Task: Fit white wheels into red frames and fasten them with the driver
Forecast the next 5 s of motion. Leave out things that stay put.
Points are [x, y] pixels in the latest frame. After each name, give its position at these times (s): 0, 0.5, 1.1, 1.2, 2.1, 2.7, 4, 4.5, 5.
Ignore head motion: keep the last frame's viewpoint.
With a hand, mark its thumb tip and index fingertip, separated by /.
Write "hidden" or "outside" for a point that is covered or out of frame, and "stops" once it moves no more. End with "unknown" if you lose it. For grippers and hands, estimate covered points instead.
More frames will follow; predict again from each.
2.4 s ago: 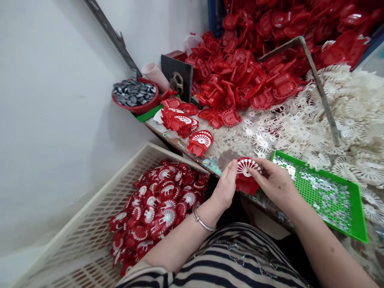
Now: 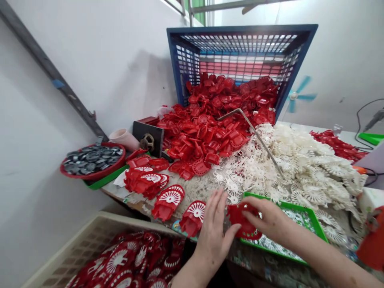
red plastic frame: [245, 221] [242, 236] [231, 231] [230, 230] [238, 255] [235, 247] [262, 266] [271, 270] outside
white spoked fan wheel: hidden hidden hidden [290, 156] [239, 235] [236, 233] [257, 251] [265, 269] [275, 273]
left hand: [232, 221]/[227, 195] [241, 234]/[238, 221] [230, 229]/[222, 211] [230, 227]/[222, 210] [223, 220]/[235, 225] [234, 228]/[231, 221] [255, 252]/[259, 241] [265, 276]/[278, 279] [274, 268]/[269, 251]
right hand: [245, 209]/[238, 210] [280, 166]/[276, 169] [277, 158]/[281, 158] [282, 158]/[288, 154] [237, 236]/[238, 225] [239, 236]/[239, 221] [262, 257]/[257, 243] [283, 275]/[276, 267] [287, 271]/[276, 258]

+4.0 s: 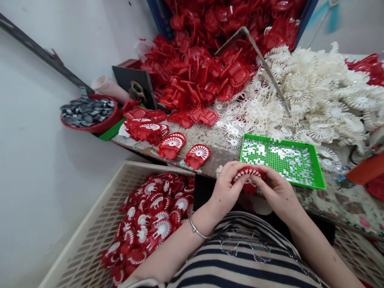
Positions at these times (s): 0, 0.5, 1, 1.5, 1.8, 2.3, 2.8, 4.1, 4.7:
red plastic frame: [249, 178] [253, 176] [262, 194] [254, 185] [249, 182] [219, 180] [217, 180] [241, 186] [245, 182]
white spoked fan wheel: [248, 174] [253, 183] [263, 186] [256, 178] [250, 176] [220, 174] [217, 174] hidden [245, 171]
white wheel with two prongs: hidden hidden hidden hidden hidden hidden [239, 126] [240, 183] [245, 178]
left hand: [246, 174]/[251, 166] [253, 187]/[263, 187] [262, 183]/[260, 174] [258, 175]/[250, 166] [250, 173]/[244, 165] [218, 172]/[216, 165] [214, 169]/[216, 167] [240, 170]/[242, 168] [240, 167]/[241, 167]
right hand: [253, 177]/[250, 169] [269, 186]/[263, 181] [273, 184]/[266, 179] [366, 190]/[349, 187] [305, 169]/[299, 167] [230, 146]/[234, 146] [239, 128]/[237, 127] [239, 171]/[233, 169] [245, 187]/[248, 168]

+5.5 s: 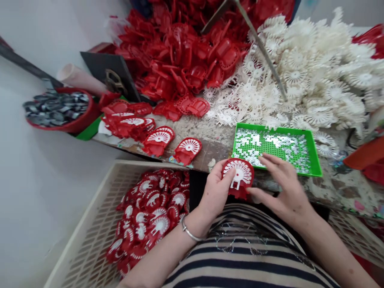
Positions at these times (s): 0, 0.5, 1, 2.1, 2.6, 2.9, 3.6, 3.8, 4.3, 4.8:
red plastic frame: [238, 178] [256, 183] [262, 184] [232, 159] [225, 154] [225, 154] [226, 159] [227, 160] [230, 166] [268, 165]
white spoked fan wheel: [238, 168] [245, 171] [250, 174] [233, 158] [228, 155] [229, 155] [230, 156] [231, 157] [236, 161] hidden
white wheel with two prongs: [238, 174] [258, 178] [264, 181] [232, 154] [225, 149] [225, 149] [225, 154] [226, 156] [230, 161] [268, 162]
orange electric screwdriver: [366, 154] outside outside [294, 83] [274, 91] [273, 91] [273, 93] [277, 86] [284, 104] [349, 64]
left hand: [236, 168]/[234, 162] [247, 170]/[240, 164] [253, 172]/[245, 163] [231, 159]/[229, 148] [225, 155]/[223, 146] [226, 155]/[224, 146] [227, 156]/[226, 146] [227, 156]/[227, 146] [231, 162]/[236, 151] [259, 161]/[273, 155]
right hand: [255, 184]/[262, 156] [363, 143]/outside [339, 136]/[360, 138] [259, 100]/[266, 104] [246, 107]/[253, 109] [246, 108]/[252, 110] [247, 107]/[253, 109] [249, 102]/[255, 106] [268, 98]/[275, 102] [295, 69]/[308, 83]

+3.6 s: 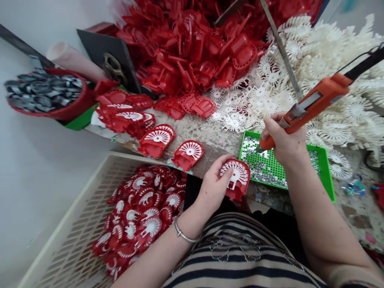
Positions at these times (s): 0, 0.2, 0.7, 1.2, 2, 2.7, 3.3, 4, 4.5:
red plastic frame: [235, 179] [236, 181] [243, 194] [290, 200] stops
white spoked fan wheel: [236, 169] [236, 169] [243, 176] hidden hidden hidden hidden hidden hidden
white wheel with two prongs: [235, 174] [237, 177] [243, 189] [293, 198] stops
orange electric screwdriver: [303, 110] [315, 105] [353, 148] hidden hidden hidden hidden hidden hidden
left hand: [233, 168]/[232, 156] [233, 169]/[233, 156] [237, 177]/[244, 164] [269, 180]/[285, 175] [275, 172]/[289, 163] [277, 173]/[291, 165] [276, 173]/[292, 168] [275, 175]/[286, 169] [275, 179]/[285, 175]
right hand: [263, 119]/[269, 121] [269, 114]/[274, 120] [306, 122]/[314, 127] [356, 90]/[365, 110] [383, 84]/outside [370, 92]/outside [375, 102]/[380, 122] [361, 107]/[373, 120] [372, 113]/outside

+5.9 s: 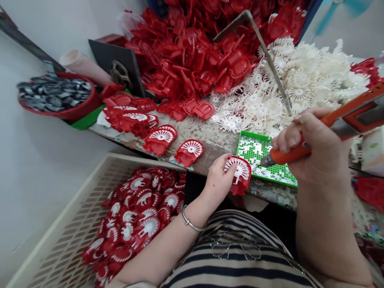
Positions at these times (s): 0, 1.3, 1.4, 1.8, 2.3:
red plastic frame: [238, 174] [238, 175] [238, 175] [242, 179] [247, 180]
white wheel with two prongs: [239, 170] [238, 172] [238, 172] [243, 175] [247, 177]
orange electric screwdriver: [333, 128] [254, 131] [255, 133] [265, 146] [285, 154]
right hand: [292, 114]/[301, 123] [246, 128]/[255, 133] [249, 128]/[257, 133] [259, 132]/[266, 138] [273, 133]/[282, 137]

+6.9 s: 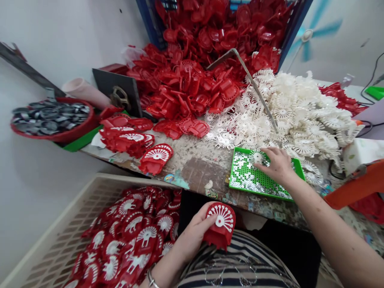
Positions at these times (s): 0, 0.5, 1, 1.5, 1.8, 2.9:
red plastic frame: [219, 225] [218, 220] [228, 214] [237, 199] [235, 198] [234, 202]
white spoked fan wheel: [220, 217] [219, 213] [229, 206] [235, 184] [234, 186] [232, 190]
white wheel with two prongs: hidden [270, 148] [285, 147] [236, 192] [235, 192] [234, 197]
left hand: [220, 214]/[222, 207] [219, 208]/[220, 201] [228, 203]/[229, 194] [228, 179]/[235, 180] [235, 183]/[234, 179] [234, 188]/[233, 184]
right hand: [255, 163]/[259, 150] [266, 150]/[268, 146] [288, 145]/[289, 140] [242, 189]/[237, 183] [232, 205]/[236, 180] [234, 208]/[238, 187]

